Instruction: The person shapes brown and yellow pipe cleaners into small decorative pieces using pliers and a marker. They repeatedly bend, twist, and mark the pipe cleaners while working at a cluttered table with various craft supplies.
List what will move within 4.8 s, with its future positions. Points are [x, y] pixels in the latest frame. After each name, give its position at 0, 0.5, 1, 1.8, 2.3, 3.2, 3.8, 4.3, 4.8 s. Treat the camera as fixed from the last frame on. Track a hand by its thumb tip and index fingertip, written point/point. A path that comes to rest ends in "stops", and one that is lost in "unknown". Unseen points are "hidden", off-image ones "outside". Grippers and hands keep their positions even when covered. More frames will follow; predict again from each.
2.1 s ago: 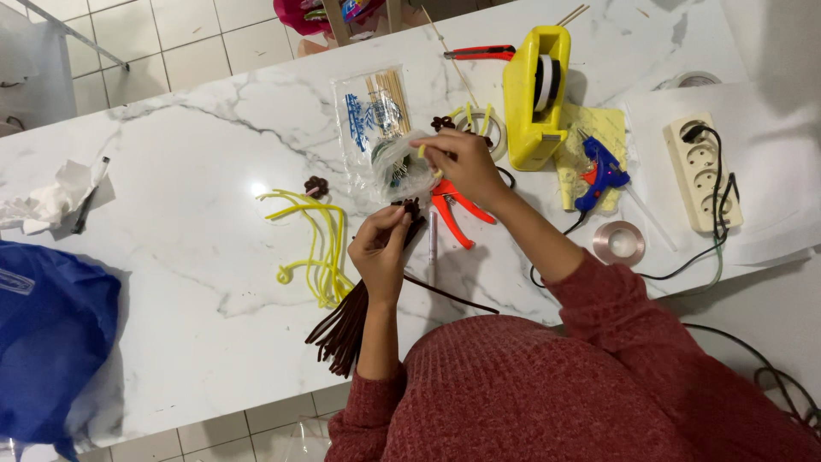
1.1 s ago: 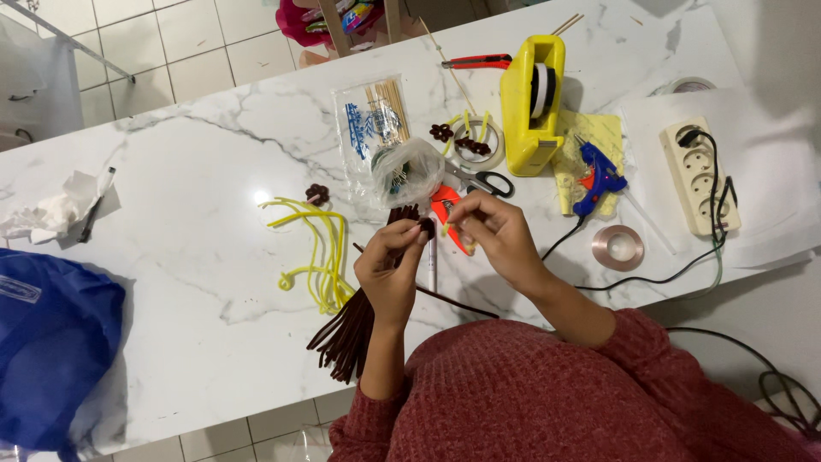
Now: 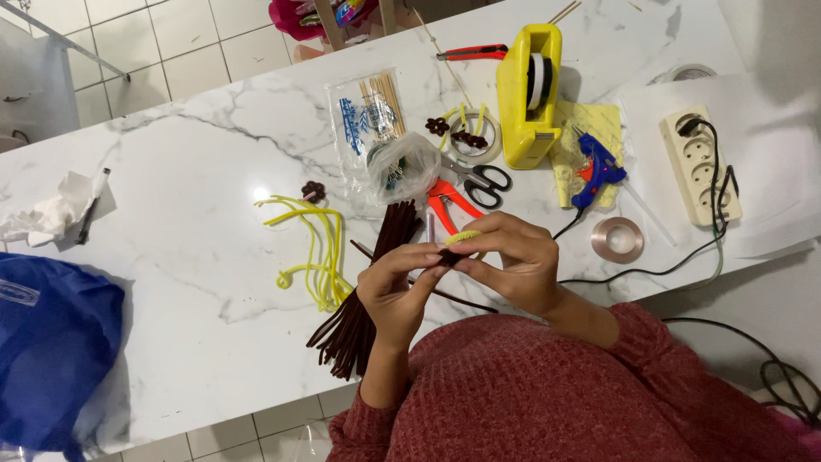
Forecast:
brown pipe cleaner: [449, 258] [455, 273] [458, 267] [468, 274] [472, 256] [468, 250] [467, 249] [437, 222] [445, 229]
short yellow pipe cleaner piece: [462, 237] [465, 250] [465, 244] [477, 251] [486, 236] [477, 228] [473, 226] [477, 216] [479, 227]
left hand: [447, 263]/[436, 257] [454, 274]/[445, 273] [457, 266]/[456, 269] [462, 272]/[463, 278] [471, 264]/[467, 260] [465, 257]/[457, 253] [461, 256]/[454, 244] [439, 228]/[432, 213] [443, 233]/[434, 215]
right hand: [452, 264]/[453, 246] [455, 285]/[459, 264] [458, 273]/[460, 259] [468, 282]/[469, 262] [481, 258]/[478, 245] [470, 258]/[468, 238] [469, 259]/[465, 236] [478, 238]/[471, 236] [471, 220]/[465, 215]

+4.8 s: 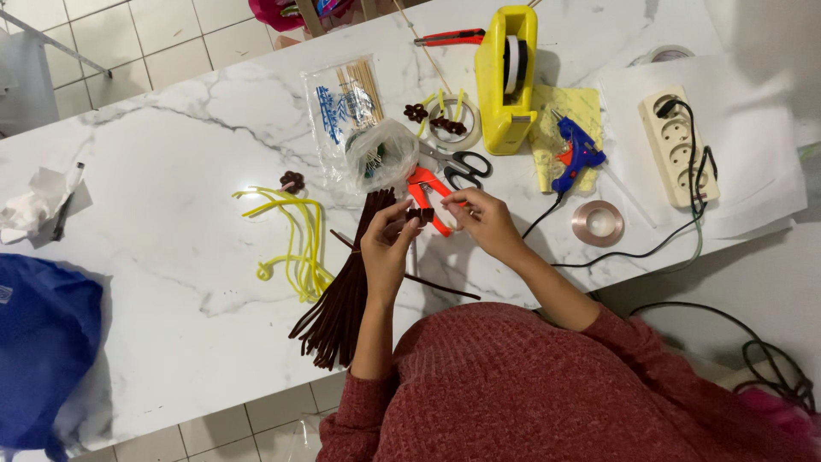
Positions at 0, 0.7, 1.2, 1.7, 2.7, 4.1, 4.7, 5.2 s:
brown pipe cleaner: [421, 214] [431, 211] [428, 210] [440, 200] [431, 226] [431, 190] [484, 203] [486, 207]
white marker pen: [414, 252] [414, 252] [414, 252] [414, 252] [414, 252] [414, 252] [414, 252] [396, 215]
left hand: [419, 219]/[410, 200] [407, 221]/[401, 210] [394, 225]/[389, 218] [373, 226]/[374, 220] [412, 207]/[415, 197] [340, 215]/[328, 215] [398, 228]/[406, 225] [400, 238]/[395, 231]
right hand: [448, 205]/[443, 200] [455, 204]/[455, 193] [466, 196]/[468, 195] [501, 177]/[504, 179] [424, 213]/[426, 227] [518, 155]/[520, 171] [504, 152]/[494, 132] [475, 174]/[472, 155]

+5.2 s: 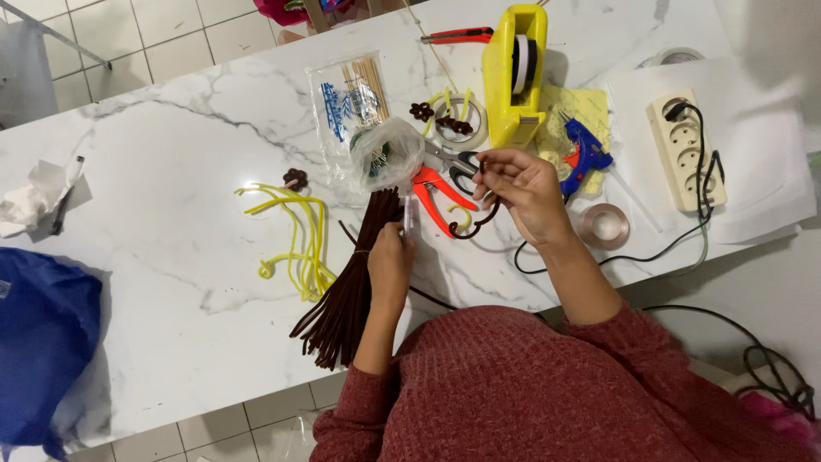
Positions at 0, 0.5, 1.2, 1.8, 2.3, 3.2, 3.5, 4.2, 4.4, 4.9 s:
brown pipe cleaner: [494, 209] [474, 178] [507, 197] [506, 167] [432, 225] [483, 266] [481, 263] [486, 260] [487, 268] [429, 215]
white marker pen: [409, 218] [408, 192] [424, 197] [435, 213] [468, 245] [443, 222] [438, 222] [431, 220] [434, 223] [449, 235]
left hand: [405, 238]/[399, 230] [398, 212]/[405, 195] [410, 210]/[411, 203] [413, 216]/[412, 223] [433, 237]/[430, 242] [419, 221]/[414, 219] [422, 226]/[417, 213] [422, 227]/[421, 212] [423, 230]/[421, 220] [426, 228]/[425, 236]
right hand: [484, 176]/[482, 156] [434, 212]/[426, 196] [426, 221]/[435, 196] [436, 213]/[444, 221] [434, 213]/[424, 214] [419, 221]/[416, 205] [421, 224]/[421, 190] [428, 221]/[424, 196] [426, 228]/[425, 201] [445, 205]/[425, 193]

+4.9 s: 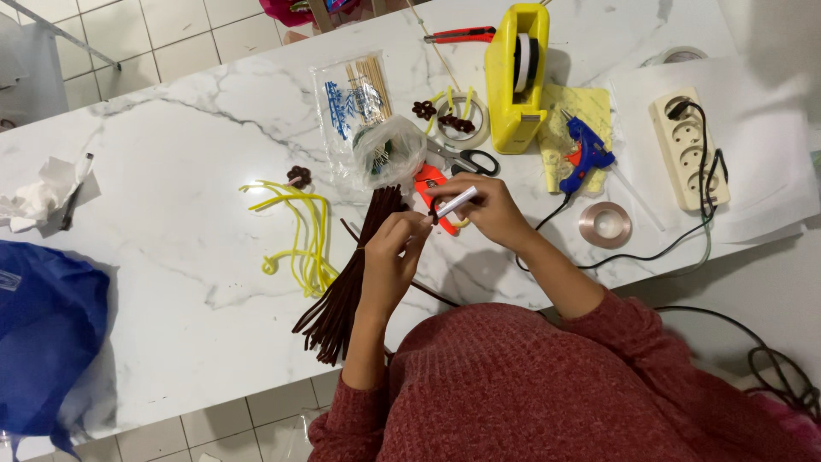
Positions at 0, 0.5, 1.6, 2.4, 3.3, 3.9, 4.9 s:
brown pipe cleaner: [434, 212] [432, 220] [446, 235] [415, 216] [413, 216] [429, 241] [419, 227]
white marker pen: [449, 205] [410, 185] [465, 245] [425, 210] [425, 208] [446, 240] [437, 220]
left hand: [430, 224]/[429, 232] [391, 208]/[396, 219] [450, 253]/[445, 253] [406, 220]/[409, 227] [399, 216]/[400, 229] [419, 248]/[413, 253] [404, 235]/[402, 239]
right hand: [449, 203]/[429, 190] [446, 223]/[434, 218] [426, 213]/[422, 207] [430, 223]/[435, 223] [438, 220]/[445, 222] [434, 230]/[428, 232] [439, 212]/[434, 211]

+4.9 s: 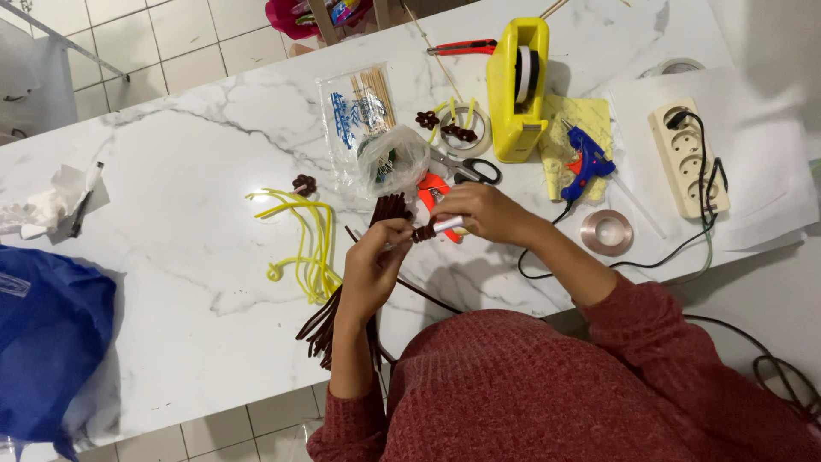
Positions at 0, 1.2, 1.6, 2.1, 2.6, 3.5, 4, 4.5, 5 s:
brown pipe cleaner: [423, 232] [425, 232] [410, 213] [403, 212] [423, 228] [414, 208] [415, 216] [430, 225] [427, 222]
white marker pen: [441, 226] [443, 227] [424, 203] [412, 198] [434, 224] [427, 194] [430, 205] [451, 216] [435, 219]
left hand: [408, 240]/[407, 245] [409, 241]/[406, 244] [393, 228]/[387, 234] [389, 221]/[385, 222] [406, 229]/[412, 232] [394, 222]/[398, 222] [401, 226]/[401, 232] [413, 229]/[414, 242] [412, 229]/[416, 235]
right hand: [443, 218]/[437, 217] [434, 213]/[423, 210] [452, 188]/[438, 175] [425, 225]/[420, 222] [431, 211]/[437, 212] [436, 218]/[433, 201] [434, 210]/[427, 213] stops

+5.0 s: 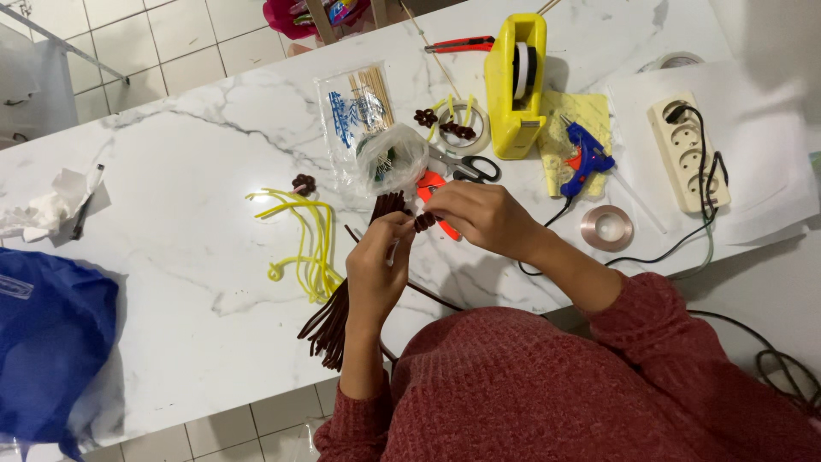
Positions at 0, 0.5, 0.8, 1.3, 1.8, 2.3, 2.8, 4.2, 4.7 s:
white marker pen: [432, 217] [432, 222] [436, 224] [439, 223] [437, 218] [424, 229] [425, 227] [438, 205] [428, 200]
left hand: [410, 228]/[414, 234] [422, 228]/[415, 235] [423, 228]/[421, 241] [424, 225]/[422, 246] [432, 227]/[424, 236] [431, 234]/[414, 209] [434, 241]/[415, 235] [439, 226]/[427, 217] [436, 219]/[422, 217]
right hand: [434, 205]/[422, 209] [437, 209]/[430, 210] [442, 211]/[434, 207] [440, 208]/[436, 196] [445, 200]/[444, 194] [441, 209]/[438, 210] [437, 209]/[437, 201] [425, 217]/[431, 189] [420, 208]/[429, 205]

